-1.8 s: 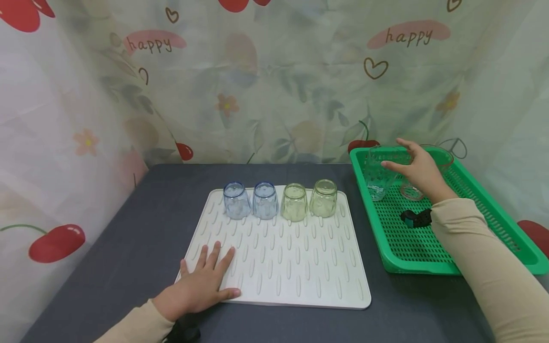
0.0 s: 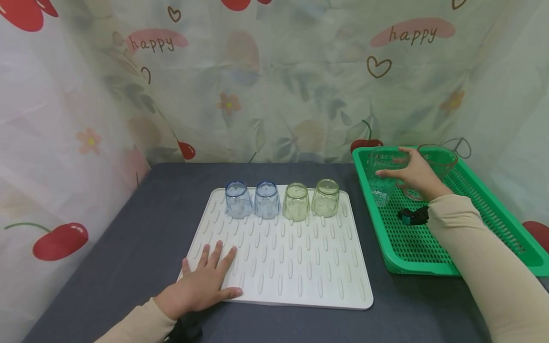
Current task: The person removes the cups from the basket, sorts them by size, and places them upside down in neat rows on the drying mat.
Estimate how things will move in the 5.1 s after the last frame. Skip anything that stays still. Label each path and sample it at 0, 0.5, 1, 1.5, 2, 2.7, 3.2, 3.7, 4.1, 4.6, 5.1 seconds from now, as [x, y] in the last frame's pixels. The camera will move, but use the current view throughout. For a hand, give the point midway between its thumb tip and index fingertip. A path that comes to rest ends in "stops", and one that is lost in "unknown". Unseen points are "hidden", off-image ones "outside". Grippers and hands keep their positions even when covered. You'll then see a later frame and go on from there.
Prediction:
tall clear glass: [387, 175] [401, 168] [401, 159] [363, 180] [323, 215] [297, 231] [291, 230] [290, 229] [291, 224] [288, 216] [303, 219]
left hand: [241, 265] [239, 265] [237, 251] [242, 222] [265, 224] [286, 222] [286, 219] [283, 213] [282, 209] [264, 204] [257, 214]
right hand: [385, 158] [405, 147] [410, 134] [368, 160] [322, 200] [296, 220] [290, 220] [288, 219] [285, 232] [301, 228] [318, 204]

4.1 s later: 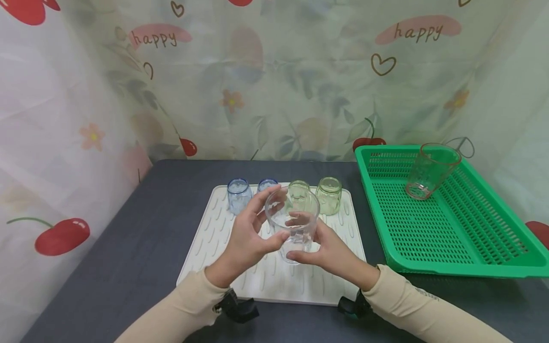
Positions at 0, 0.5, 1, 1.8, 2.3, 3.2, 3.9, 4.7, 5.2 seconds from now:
tall clear glass: [293, 222] [290, 214] [305, 217] [305, 227] [287, 223] [259, 226] [252, 229] stops
left hand: [285, 207] [267, 202] [259, 212] [248, 233] [243, 247] [234, 258] [233, 260] unknown
right hand: [287, 230] [304, 226] [321, 202] [301, 205] [285, 203] [256, 208] [248, 210] stops

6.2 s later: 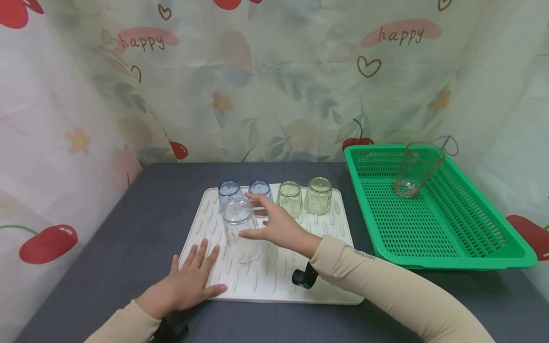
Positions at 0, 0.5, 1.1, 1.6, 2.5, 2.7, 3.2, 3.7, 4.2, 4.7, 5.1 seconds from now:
tall pink glass: [418, 170] [418, 170] [418, 170] [418, 170] [417, 170] [416, 169] [410, 173] [404, 159] [381, 151] [331, 190] [302, 223]
right hand: [244, 211] [272, 192] [348, 146] [411, 129] [423, 149] [422, 151] [412, 152] [408, 136] [389, 134] [336, 177] [303, 212]

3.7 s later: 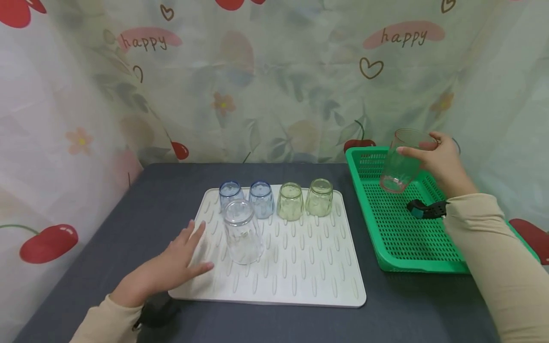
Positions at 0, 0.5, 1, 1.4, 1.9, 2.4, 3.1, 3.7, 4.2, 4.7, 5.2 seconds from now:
tall pink glass: [406, 161] [383, 154] [332, 193] [302, 225] [294, 240] [295, 245] [291, 236] [284, 221] [303, 220] [309, 233] [305, 227]
left hand: [213, 241] [208, 200] [250, 212] [271, 219] [284, 227] [288, 231] [283, 220] [255, 208] [274, 232] [278, 247] [219, 215]
right hand: [410, 138] [391, 136] [337, 179] [304, 214] [296, 229] [296, 228] [289, 245] [310, 233] [337, 196] [316, 207] [308, 205]

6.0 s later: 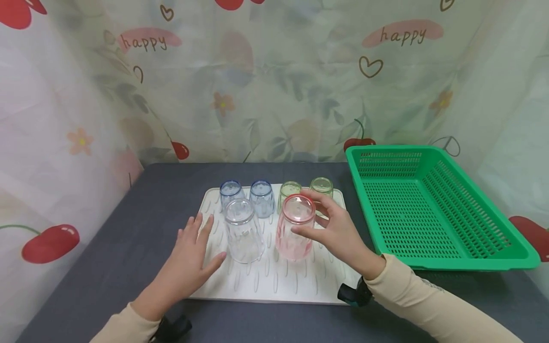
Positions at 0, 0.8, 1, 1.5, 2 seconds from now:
left hand: [222, 233] [227, 252] [227, 254] unknown

